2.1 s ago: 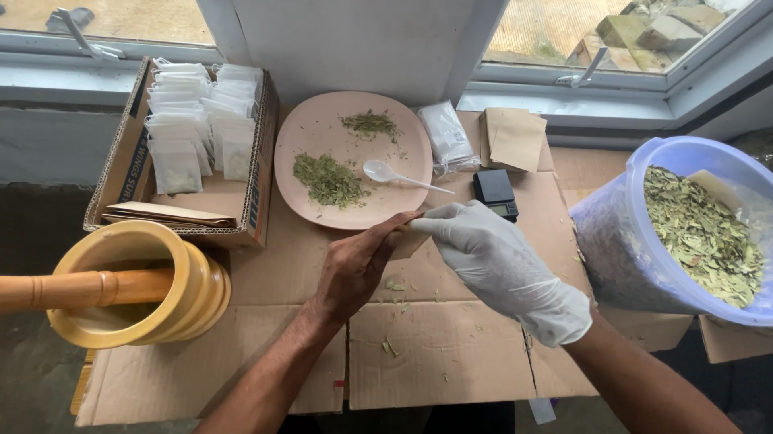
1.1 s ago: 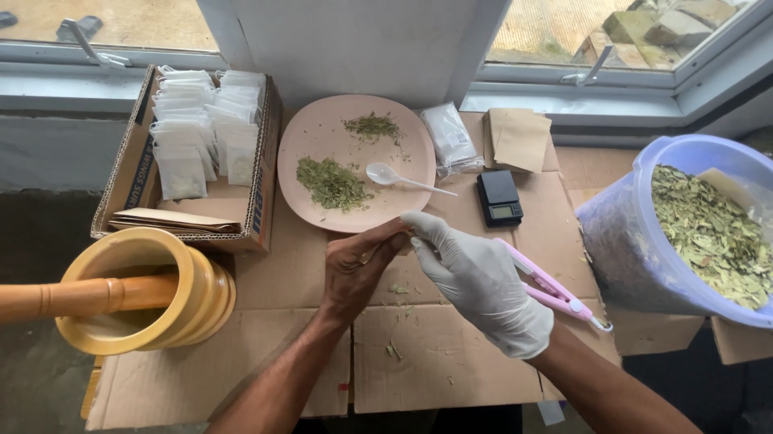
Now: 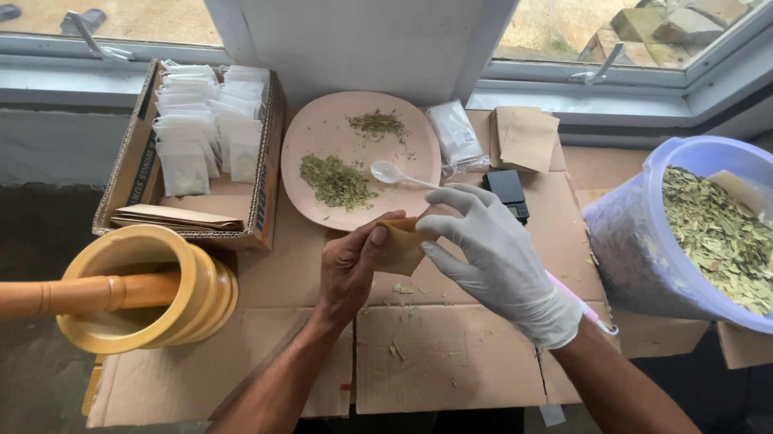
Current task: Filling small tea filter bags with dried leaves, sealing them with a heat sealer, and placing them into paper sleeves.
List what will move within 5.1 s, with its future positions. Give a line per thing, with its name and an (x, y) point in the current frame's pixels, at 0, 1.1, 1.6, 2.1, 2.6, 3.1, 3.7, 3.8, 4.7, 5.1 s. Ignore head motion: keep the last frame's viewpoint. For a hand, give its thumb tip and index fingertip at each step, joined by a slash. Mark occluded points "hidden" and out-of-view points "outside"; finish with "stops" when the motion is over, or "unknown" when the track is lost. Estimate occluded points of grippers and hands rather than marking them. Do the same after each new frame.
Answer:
brown paper sleeve: (400, 247) (406, 264) (406, 262) (409, 273) (405, 268) (404, 275) (413, 273) (417, 261) (408, 267) (413, 269)
pink heat sealer: (568, 293) (568, 293) (568, 293) (568, 293) (568, 293) (568, 293) (568, 293) (568, 293) (537, 265) (471, 261)
left hand: (383, 230)/(402, 217) (401, 238)/(407, 232) (397, 238)/(401, 233) (408, 238)/(409, 232) (392, 224)/(404, 225) (399, 232)/(401, 227) (393, 226)/(401, 224) (405, 230)/(410, 219) (399, 243)/(403, 242) (405, 248)/(410, 245)
right hand: (425, 244)/(418, 231) (430, 253)/(411, 236) (416, 242)/(419, 230) (431, 237)/(427, 236) (430, 228)/(427, 232) (420, 235)/(414, 235) (435, 230)/(431, 227) (442, 222)/(438, 218) (517, 275)/(525, 275) (460, 293)/(458, 238)

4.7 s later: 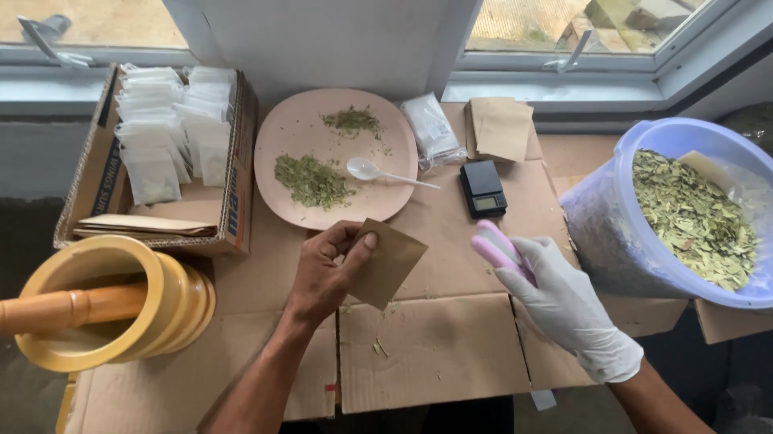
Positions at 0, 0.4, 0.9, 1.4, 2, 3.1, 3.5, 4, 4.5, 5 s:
brown paper sleeve: (384, 263) (389, 266) (391, 271) (399, 262) (404, 261) (403, 262) (402, 262) (399, 265) (398, 267) (397, 272)
pink heat sealer: (505, 254) (433, 255) (425, 251) (431, 239) (436, 239) (435, 240) (434, 240) (428, 243) stops
left hand: (372, 240)/(379, 239) (379, 244)/(385, 241) (384, 244)/(393, 239) (389, 250)/(394, 245) (394, 251)/(400, 246) (390, 252)/(396, 249) (389, 252)/(396, 248) (389, 253)/(395, 245) (391, 253)/(396, 246) (392, 254)/(396, 252)
right hand: (493, 265)/(502, 264) (435, 287)/(432, 231) (421, 273)/(424, 238) (430, 258)/(432, 234) (436, 255)/(438, 236) (434, 257)/(437, 236) (435, 256)/(438, 237) (431, 259)/(434, 239) (432, 259)/(434, 243) (433, 260)/(436, 245)

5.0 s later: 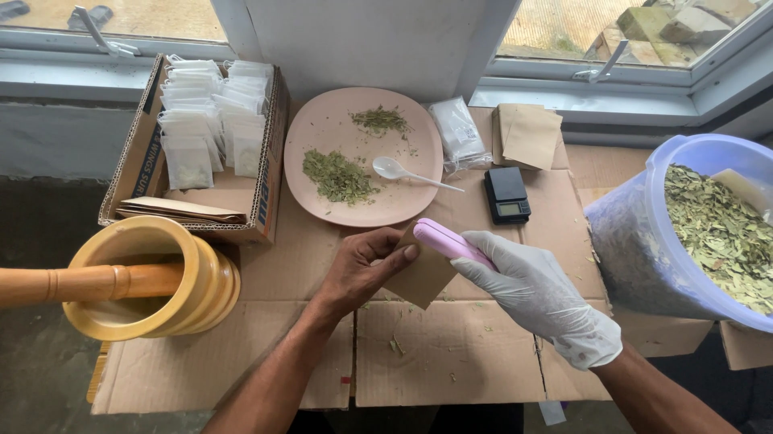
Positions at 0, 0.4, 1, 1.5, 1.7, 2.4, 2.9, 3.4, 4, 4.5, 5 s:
brown paper sleeve: (422, 270) (420, 269) (415, 251) (382, 187) (332, 146) (193, 160) (189, 200) (199, 211) (200, 217) (201, 210) (178, 208)
pink heat sealer: (457, 247) (455, 247) (527, 246) (525, 273) (525, 275) (517, 274) stops
left hand: (418, 253)/(421, 251) (420, 256)/(420, 254) (401, 245)/(399, 224) (364, 189)/(359, 167) (305, 131)/(324, 102) (148, 131)/(162, 134) (142, 193)/(149, 196) (169, 197)/(212, 190) (210, 204)/(224, 211) (207, 195)/(210, 203) (208, 167)/(200, 183)
right hand: (458, 261)/(460, 247) (456, 261)/(458, 244) (523, 259)/(510, 208) (516, 288)/(531, 252) (516, 291)/(529, 255) (516, 289)/(526, 258) (515, 289)/(528, 262) (515, 290)/(525, 258) (512, 289)/(523, 256) (509, 294)/(532, 249) (506, 279)/(526, 256)

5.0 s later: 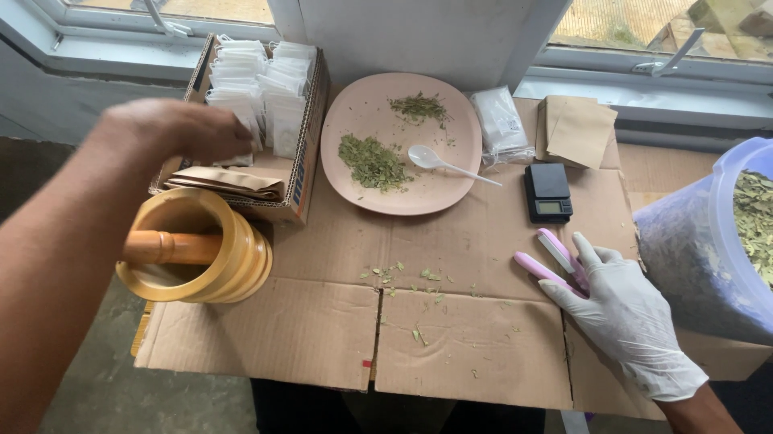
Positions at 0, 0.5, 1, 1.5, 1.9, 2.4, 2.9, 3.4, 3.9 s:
pink heat sealer: (557, 266) (568, 268) (597, 291) stops
left hand: (252, 142)/(243, 158) (379, 180)/(394, 157) (457, 266)/(464, 257) (423, 247)/(435, 238) (390, 215)/(404, 203) (281, 102)/(278, 85) (288, 138)/(262, 128) (266, 132)/(258, 120) (268, 109)/(270, 111)
right hand: (541, 278)/(565, 256) (567, 284)/(520, 252) (550, 275)/(553, 233) (468, 273)/(459, 242) (468, 273)/(458, 244) (470, 269)/(462, 245) (465, 272)/(457, 247) stops

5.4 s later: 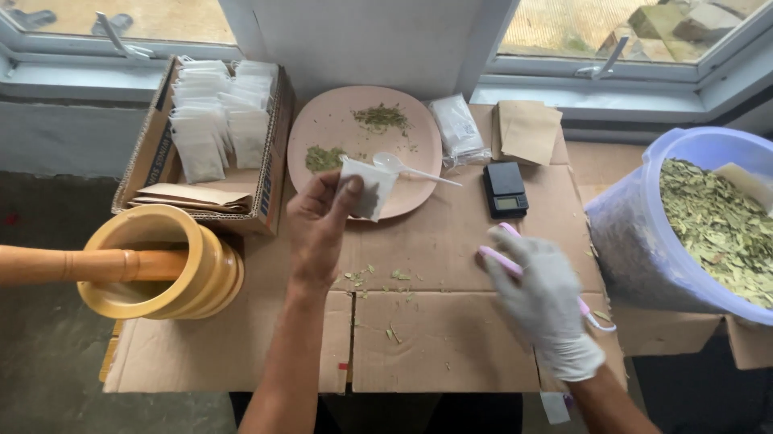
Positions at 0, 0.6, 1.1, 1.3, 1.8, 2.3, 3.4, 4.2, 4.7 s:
pink heat sealer: (510, 253) (518, 255) (470, 239) (446, 238) (445, 236) (445, 238) (448, 237) stops
white filled tea bag: (367, 189) (401, 230) (409, 233) (407, 236) (408, 242) (412, 243) (412, 242) (414, 241) (417, 238)
left hand: (358, 181)/(355, 175) (402, 223)/(402, 217) (410, 232)/(416, 229) (415, 234)/(417, 225) (415, 234)/(417, 224) (420, 238)/(424, 227) (424, 242)/(428, 233) stops
right hand: (486, 262)/(491, 233) (504, 283)/(525, 250) (467, 269)/(475, 215) (443, 268)/(455, 223) (446, 260)/(456, 228) (447, 257)/(457, 232) stops

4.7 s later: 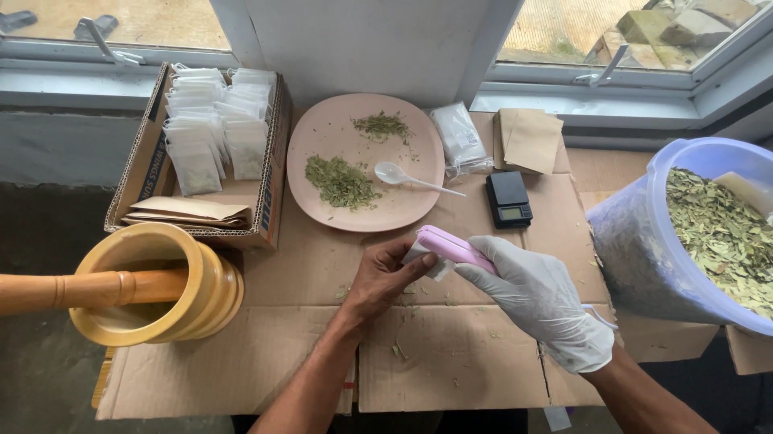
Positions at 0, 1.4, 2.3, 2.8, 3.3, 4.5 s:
pink heat sealer: (461, 251) (463, 254) (521, 257) (532, 274) (553, 285) (553, 285)
white filled tea bag: (430, 259) (430, 263) (417, 243) (403, 236) (401, 236) (408, 242)
brown paper sleeve: (531, 140) (531, 140) (531, 140) (531, 140) (531, 140) (553, 120)
left hand: (437, 259)/(438, 254) (438, 260)/(440, 252) (412, 247)/(421, 238) (402, 232)/(405, 230) (403, 232)/(406, 232) (407, 240)/(411, 236)
right hand: (461, 270)/(469, 248) (462, 271)/(471, 251) (519, 280)/(523, 241) (523, 300)/(532, 255) (554, 236)/(551, 221) (575, 124)/(578, 130)

